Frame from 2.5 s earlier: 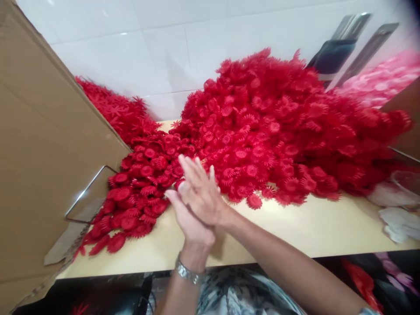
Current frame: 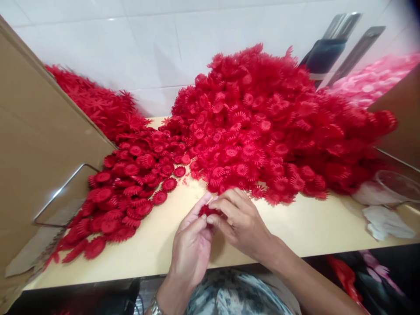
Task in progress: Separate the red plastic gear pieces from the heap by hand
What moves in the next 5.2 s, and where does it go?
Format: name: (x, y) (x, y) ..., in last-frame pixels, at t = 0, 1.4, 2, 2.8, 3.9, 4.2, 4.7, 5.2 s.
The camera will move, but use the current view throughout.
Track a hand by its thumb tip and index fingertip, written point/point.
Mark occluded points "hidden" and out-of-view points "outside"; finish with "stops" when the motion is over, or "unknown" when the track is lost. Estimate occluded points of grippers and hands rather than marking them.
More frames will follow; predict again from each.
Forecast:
stack of red gear-shaped pieces: (208, 213) (211, 210) (214, 216) (202, 205) (203, 212) (205, 209) (214, 210) (205, 209)
left hand: (210, 213)/(208, 194) (201, 197)/(215, 195) (215, 205)/(221, 202) (198, 198)/(206, 191) (207, 202)/(210, 200) (199, 201)/(210, 196) (209, 205)/(216, 204) (207, 204)/(211, 204)
right hand: (212, 214)/(213, 213) (214, 207)/(217, 196) (215, 207)/(208, 212) (256, 132)/(245, 130) (230, 179)/(220, 180) (243, 136)/(243, 131) (210, 210)/(209, 213) (224, 183)/(221, 195)

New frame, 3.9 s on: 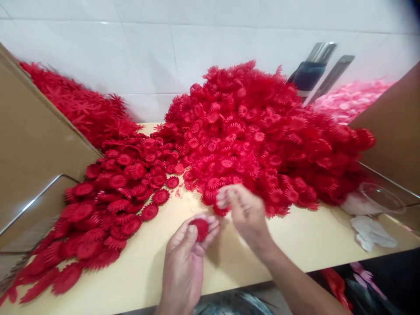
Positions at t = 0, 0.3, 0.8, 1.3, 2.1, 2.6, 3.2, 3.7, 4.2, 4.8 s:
stack of red gear-shaped pieces: (199, 230) (201, 226) (211, 227) (201, 227) (202, 221) (204, 222) (200, 231) (197, 228) (199, 230) (190, 232)
left hand: (203, 219)/(206, 215) (194, 218)/(206, 211) (205, 221)/(213, 221) (203, 221)/(208, 220) (198, 215)/(206, 221) (202, 218)/(211, 227) (201, 221)/(208, 227) (195, 223)/(204, 226) (199, 228)/(209, 224) (184, 224)/(193, 218)
right hand: (228, 193)/(217, 194) (240, 148)/(239, 142) (206, 226)/(205, 229) (222, 197)/(218, 210) (200, 226)/(200, 221) (204, 221)/(200, 227) (205, 221)/(197, 217) (201, 231)/(200, 222) (207, 225)/(206, 230) (243, 149)/(238, 148)

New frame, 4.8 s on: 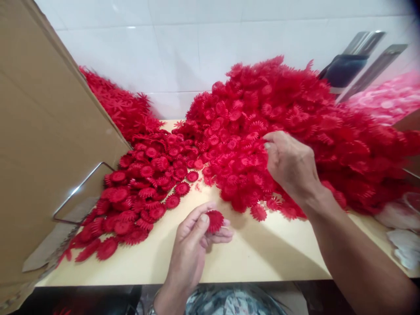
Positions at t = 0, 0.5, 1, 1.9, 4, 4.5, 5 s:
stack of red gear-shaped pieces: (214, 221) (201, 224) (195, 230) (216, 229) hidden hidden hidden
left hand: (209, 214)/(216, 209) (210, 218)/(209, 216) (203, 218)/(206, 224) (205, 201)/(209, 194) (161, 204)/(177, 175) (165, 205)/(183, 175) (183, 194)/(203, 175)
right hand: (269, 147)/(264, 146) (258, 173)/(248, 167) (234, 219)/(220, 215) (207, 190)/(195, 183) (168, 236)/(174, 179) (179, 219)/(185, 169) (183, 192)/(191, 158)

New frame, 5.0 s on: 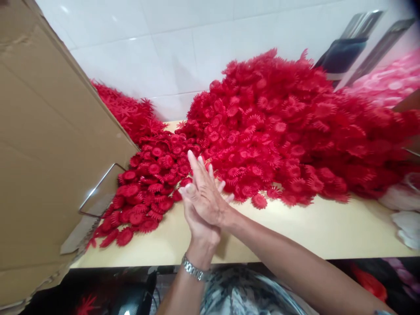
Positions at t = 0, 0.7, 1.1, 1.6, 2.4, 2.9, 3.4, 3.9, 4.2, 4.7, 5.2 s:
stack of red gear-shaped pieces: hidden hidden hidden hidden (187, 203) (197, 208) (202, 206) (200, 214) (204, 214) (204, 209) (209, 216)
left hand: (185, 185)/(203, 168) (168, 196)/(185, 172) (164, 192)/(177, 173) (153, 194)/(168, 172) (178, 189)/(186, 180) (176, 189)/(195, 176) (204, 206)/(203, 191) (208, 208)/(207, 209) (212, 208)/(210, 211) (213, 206)/(213, 206) (215, 204)/(218, 212)
right hand: (184, 181)/(191, 153) (172, 204)/(172, 180) (174, 198)/(173, 172) (173, 206)/(174, 179) (190, 173)/(181, 164) (198, 207)/(200, 206) (218, 196)/(210, 195) (227, 200)/(220, 202) (228, 203)/(220, 203) (215, 211)/(210, 212) (223, 213)/(216, 217)

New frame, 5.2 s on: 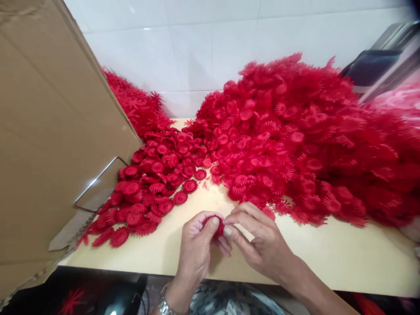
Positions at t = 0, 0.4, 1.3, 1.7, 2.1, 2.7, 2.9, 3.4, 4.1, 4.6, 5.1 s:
stack of red gear-shaped pieces: (215, 227) (231, 231) (219, 229) (225, 217) (235, 219) (224, 216) (225, 222) (223, 218) (227, 207) (231, 217) (246, 221)
left hand: (222, 214)/(224, 223) (233, 212)/(233, 231) (229, 223)/(229, 223) (228, 208)/(229, 206) (236, 210)/(244, 214) (224, 207)/(231, 203) (226, 209)/(234, 202) (226, 211)/(229, 200) (225, 197)/(233, 196) (241, 209)/(239, 211) (256, 210)/(248, 223)
right hand: (231, 226)/(223, 230) (236, 228)/(239, 227) (275, 175)/(264, 180) (280, 158)/(272, 156) (234, 216)/(233, 220) (231, 215)/(229, 214) (229, 213)/(226, 220) (232, 211)/(235, 222) (298, 129)/(293, 135) (274, 202)/(263, 201) (313, 231)/(298, 225)

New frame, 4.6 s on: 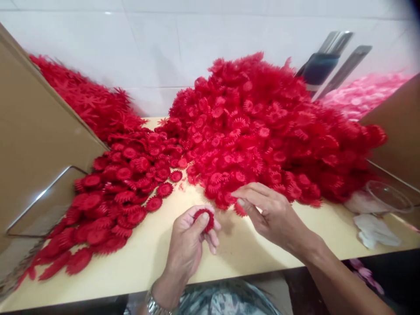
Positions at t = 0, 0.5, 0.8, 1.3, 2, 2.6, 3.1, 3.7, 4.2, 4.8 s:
stack of red gear-shaped pieces: (203, 220) (218, 223) (227, 233) (225, 231) (210, 223) (223, 228) (219, 225) (224, 226) (219, 229) (222, 224)
left hand: (212, 212)/(212, 213) (227, 211)/(221, 225) (228, 213)/(228, 235) (232, 228)/(234, 240) (216, 214)/(220, 220) (224, 219)/(233, 218) (221, 219)/(225, 222) (230, 228)/(237, 224) (221, 230)/(225, 236) (223, 228)/(227, 240)
right hand: (242, 201)/(232, 201) (276, 223)/(263, 220) (233, 234)/(235, 227) (232, 224)/(227, 233) (270, 145)/(262, 145) (223, 217)/(223, 222) (265, 161)/(253, 164) (222, 226)/(224, 229) (231, 219)/(222, 226) (237, 203)/(229, 210)

